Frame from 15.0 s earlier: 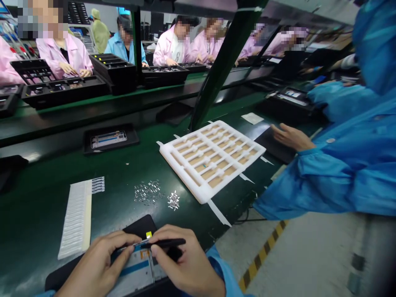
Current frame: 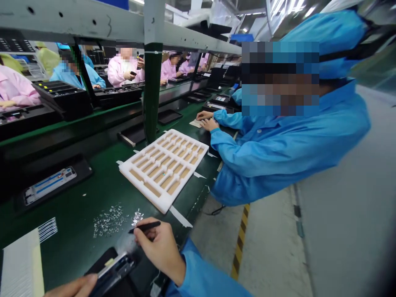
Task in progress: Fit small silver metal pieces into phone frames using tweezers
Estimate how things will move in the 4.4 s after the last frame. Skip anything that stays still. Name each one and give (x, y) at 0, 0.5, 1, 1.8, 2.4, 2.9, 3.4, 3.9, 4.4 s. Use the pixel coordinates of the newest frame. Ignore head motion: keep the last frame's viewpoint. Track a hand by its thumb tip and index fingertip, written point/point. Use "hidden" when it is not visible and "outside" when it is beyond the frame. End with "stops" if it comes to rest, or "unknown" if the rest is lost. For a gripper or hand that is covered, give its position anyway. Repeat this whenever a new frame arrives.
black tweezers: (145, 227) (141, 229) (146, 239) (126, 267) (129, 270) (128, 278) (127, 295) outside outside
right hand: (132, 228)/(134, 227) (128, 230)/(129, 230) (129, 244)/(130, 243) (108, 279)/(109, 281) (111, 279)/(107, 281) (111, 286)/(102, 285) (111, 294)/(100, 293) (111, 292)/(100, 292) (113, 287)/(99, 292)

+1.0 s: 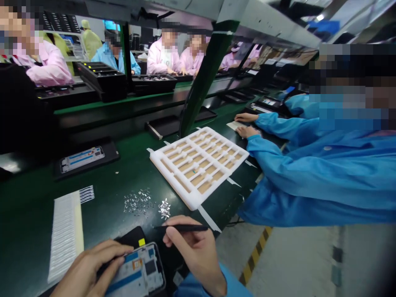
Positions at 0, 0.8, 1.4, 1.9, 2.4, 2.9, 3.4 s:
black tweezers: (183, 228) (158, 247) (162, 251) (161, 258) (161, 272) (161, 278) (153, 272)
right hand: (166, 227)/(163, 226) (142, 252)/(140, 254) (145, 253)/(141, 254) (145, 259)/(138, 255) (145, 265)/(136, 261) (145, 264)/(137, 261) (145, 260)/(135, 260)

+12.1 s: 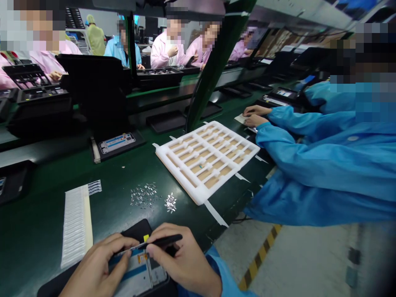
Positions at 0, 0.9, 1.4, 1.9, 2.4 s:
black tweezers: (161, 242) (167, 250) (165, 255) (163, 256) (174, 240)
left hand: (134, 249)/(143, 243) (139, 245)/(142, 244) (139, 244)/(143, 243) (125, 254)/(132, 240) (95, 197)/(94, 190)
right hand: (148, 246)/(144, 246) (151, 251)/(145, 247) (149, 255)/(142, 249) (149, 254)/(141, 252) (159, 238)/(155, 237)

